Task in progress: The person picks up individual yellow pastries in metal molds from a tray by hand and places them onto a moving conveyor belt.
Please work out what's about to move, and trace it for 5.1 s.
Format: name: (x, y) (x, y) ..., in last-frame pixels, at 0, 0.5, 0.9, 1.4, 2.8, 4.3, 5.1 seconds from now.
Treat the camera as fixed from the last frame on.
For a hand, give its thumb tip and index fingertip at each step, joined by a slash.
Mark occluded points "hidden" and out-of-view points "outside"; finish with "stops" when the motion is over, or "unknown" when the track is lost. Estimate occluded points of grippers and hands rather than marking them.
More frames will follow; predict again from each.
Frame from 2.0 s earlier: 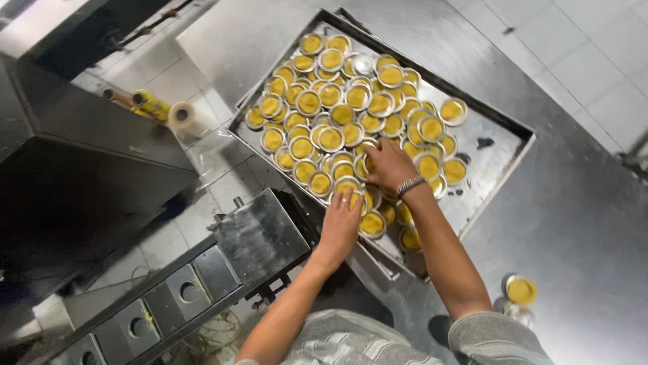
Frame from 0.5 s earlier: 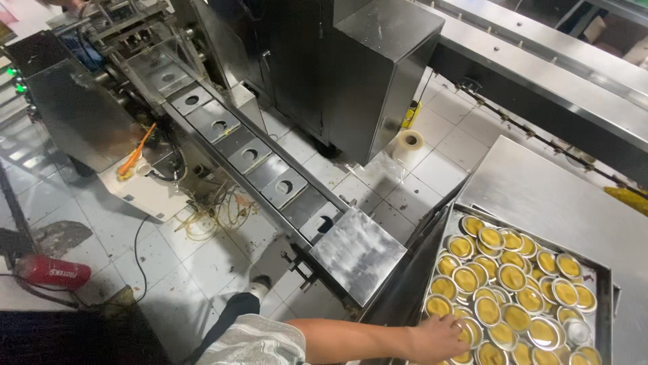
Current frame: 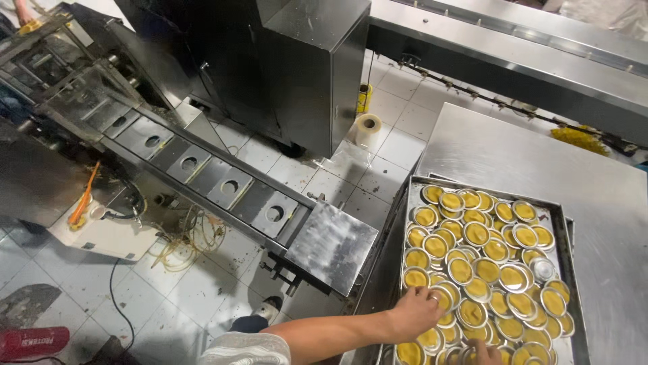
stack of pastry molds: hidden hidden (448, 363) outside outside outside outside
left hand: (418, 336)/(437, 311) (416, 352)/(433, 331) (412, 356)/(433, 341) outside/(464, 360) outside outside outside
right hand: (450, 361)/(464, 346) (469, 353)/(478, 345) outside/(452, 351) outside/(467, 358) outside outside outside

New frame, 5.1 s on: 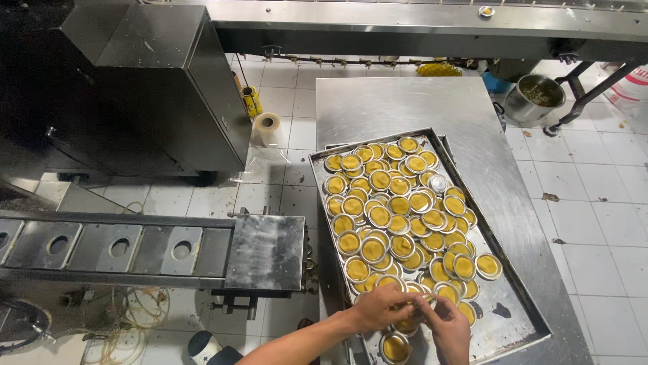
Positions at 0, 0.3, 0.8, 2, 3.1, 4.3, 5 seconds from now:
stack of pastry molds: (415, 307) (416, 301) (414, 290) (416, 311) (424, 309) (410, 296) (385, 275)
empty metal mold: hidden hidden (392, 263) (379, 263) (379, 263) (379, 263) (360, 270)
yellow pastry piece: hidden hidden hidden hidden (389, 298) (342, 274) hidden
left hand: (410, 313)/(423, 299) (408, 305)/(420, 292) (381, 263)/(390, 252) (415, 333)/(432, 297) (404, 314)/(401, 295) (345, 258)/(348, 271) (335, 253)/(333, 239)
right hand: (421, 303)/(425, 299) (418, 294)/(423, 291) (405, 299)/(413, 286) (421, 308)/(414, 291) (440, 317)/(417, 290) (390, 295)/(401, 287) (374, 277)/(385, 272)

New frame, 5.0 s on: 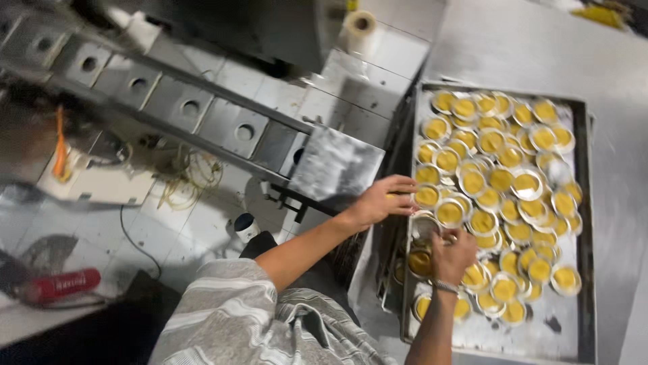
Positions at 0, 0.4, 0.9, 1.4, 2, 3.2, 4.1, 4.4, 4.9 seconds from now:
stack of pastry molds: (446, 238) (388, 205) (307, 149) (225, 93) (148, 67) (161, 94) hidden hidden hidden
left hand: (413, 201)/(414, 186) (367, 193)/(367, 191) (303, 164)/(301, 128) (217, 96)/(216, 69) (127, 54)/(153, 46) (172, 96)/(154, 74) (365, 171)/(386, 165) (410, 221)/(448, 206) (432, 229)/(465, 218)
right hand: (432, 236)/(447, 236) (399, 209)/(404, 205) (319, 158)/(322, 149) (225, 103)/(235, 101) (148, 64)/(154, 61) (246, 159)/(241, 168) (429, 293)/(449, 271) (436, 280)/(445, 258) (437, 276)/(446, 257)

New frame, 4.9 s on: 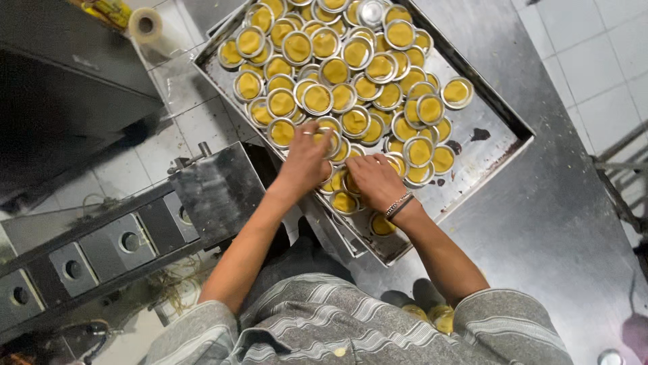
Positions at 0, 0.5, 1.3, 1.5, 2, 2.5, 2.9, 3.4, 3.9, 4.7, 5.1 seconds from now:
stack of pastry molds: (326, 140) (321, 141) (311, 134) (311, 146) (322, 148) (311, 159) (344, 204) (341, 202) (344, 201) (377, 196) (292, 255)
stack of pastry molds: hidden (353, 122) (363, 131) (375, 137) (401, 152) (369, 157) (386, 175) (406, 174) (395, 202) (411, 199) (412, 198)
left hand: (321, 165)/(331, 133) (332, 176)/(329, 141) (332, 152)/(314, 125) (309, 137)/(316, 130) (314, 132)/(335, 133) (320, 155)/(320, 140) (352, 225)/(350, 189) (356, 221)/(342, 185) (361, 219)/(357, 189) (383, 219)/(386, 177) (295, 244)/(320, 236)
right hand: (363, 190)/(353, 171) (359, 150)/(350, 110) (361, 160)/(373, 121) (361, 164)/(380, 126) (378, 161)/(401, 141) (357, 172)/(373, 143) (387, 199)/(386, 163) (389, 199)/(398, 159) (385, 210)/(384, 182) (393, 217)/(409, 187) (396, 209)/(420, 187)

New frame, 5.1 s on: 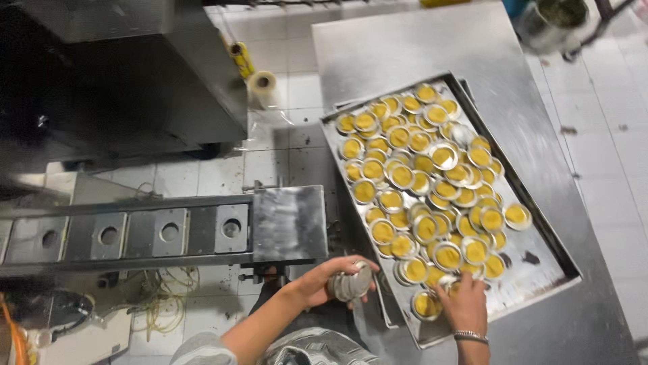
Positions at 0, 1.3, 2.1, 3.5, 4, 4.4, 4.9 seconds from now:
stack of pastry molds: (350, 282) (50, 242) (65, 245) (64, 247) (87, 243) (79, 243) (107, 242)
stack of pastry molds: (452, 287) hidden (125, 258) (138, 229) (164, 232) (133, 235) (175, 233)
left hand: (360, 272)/(379, 276) (66, 248)/(43, 238) (83, 250)/(63, 238) (87, 245)/(71, 236) (105, 252)/(90, 232) (102, 247)/(87, 229) (121, 254)/(113, 232)
right hand: (434, 291)/(462, 280) (345, 226)/(328, 231) (119, 233)/(145, 228) (136, 249)/(132, 223) (161, 252)/(160, 227) (133, 252)/(127, 226) (168, 249)/(172, 223)

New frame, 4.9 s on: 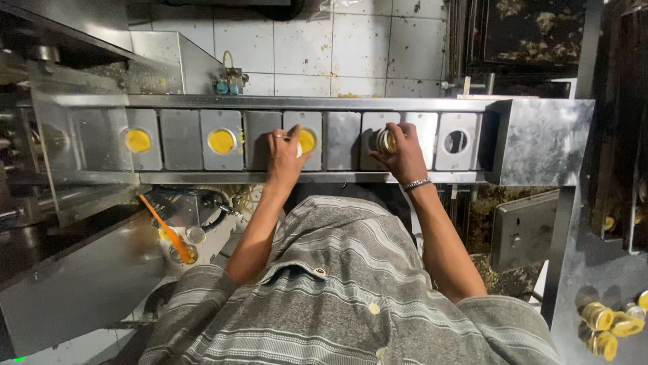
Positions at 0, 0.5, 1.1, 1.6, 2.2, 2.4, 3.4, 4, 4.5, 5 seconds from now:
stack of pastry molds: (294, 145) (263, 144) (221, 144) (267, 149) (234, 149) (242, 165) (264, 152) (359, 139) (312, 142) (381, 143)
stack of pastry molds: (387, 141) (350, 139) (329, 137) (388, 148) (316, 142) (298, 139) (323, 142) hidden hidden hidden
left hand: (312, 160)/(300, 133) (286, 159)/(265, 132) (246, 153)/(216, 139) (289, 159)/(269, 131) (262, 151)/(225, 133) (273, 161)/(246, 144) (243, 137)/(266, 142) (368, 166)/(375, 129) (322, 162)/(322, 134) (391, 160)/(397, 128)
right hand: (372, 159)/(387, 129) (344, 157)/(348, 129) (316, 152)/(324, 120) (365, 156)/(387, 134) (312, 162)/(311, 134) (288, 161)/(294, 123) (319, 158)/(324, 132) (439, 210)/(451, 207) (410, 254)/(415, 262) (419, 259)/(419, 266)

